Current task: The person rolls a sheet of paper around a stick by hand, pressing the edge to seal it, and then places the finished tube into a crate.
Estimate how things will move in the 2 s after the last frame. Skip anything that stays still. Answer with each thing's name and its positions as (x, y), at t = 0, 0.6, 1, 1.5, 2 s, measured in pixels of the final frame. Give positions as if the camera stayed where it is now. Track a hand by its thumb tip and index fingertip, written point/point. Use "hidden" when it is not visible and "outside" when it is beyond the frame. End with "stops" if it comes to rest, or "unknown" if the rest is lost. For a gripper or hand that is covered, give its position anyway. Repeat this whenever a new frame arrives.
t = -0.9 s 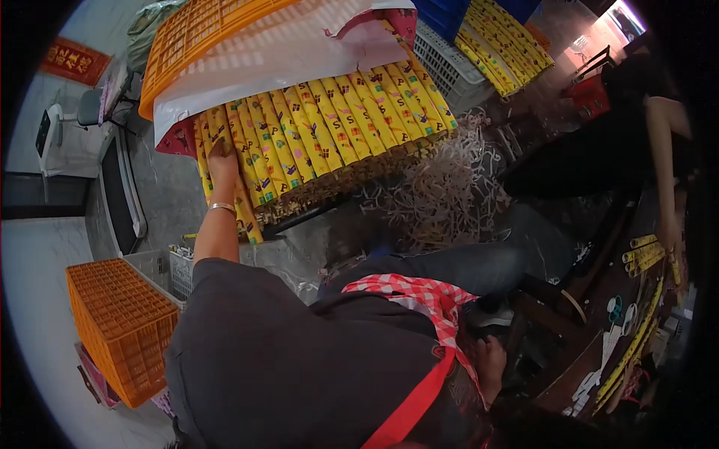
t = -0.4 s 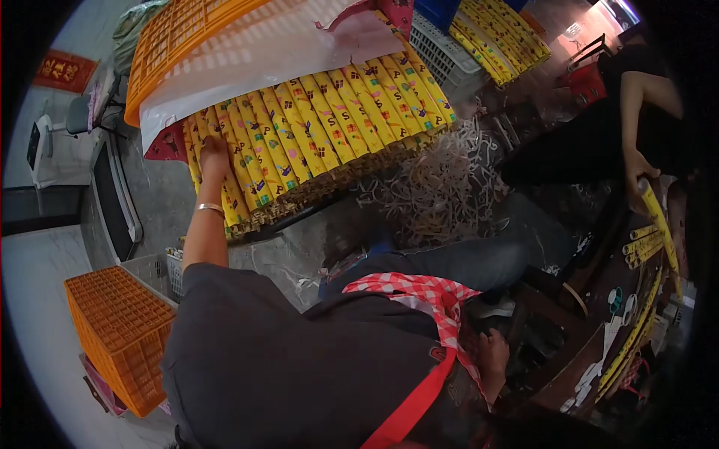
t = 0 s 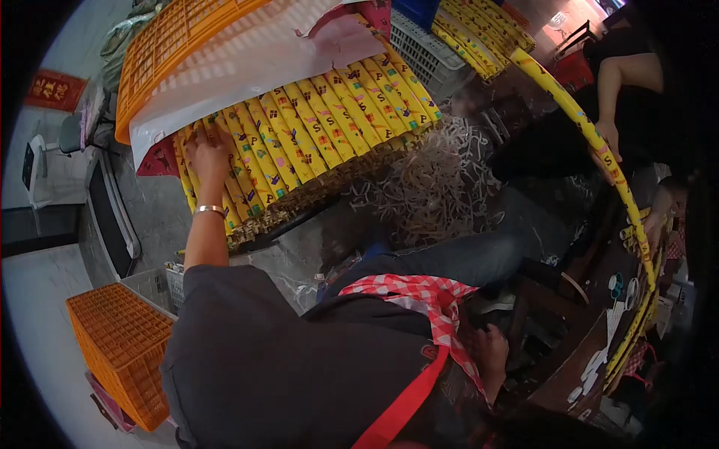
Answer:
yellow patterned paper tube: (613, 171) (613, 171) (562, 189) (456, 149) (363, 187)
left hand: (217, 133)/(204, 130) (547, 149)/(529, 152) (571, 182)/(559, 184) (499, 170)/(493, 164) (343, 157)/(346, 158)

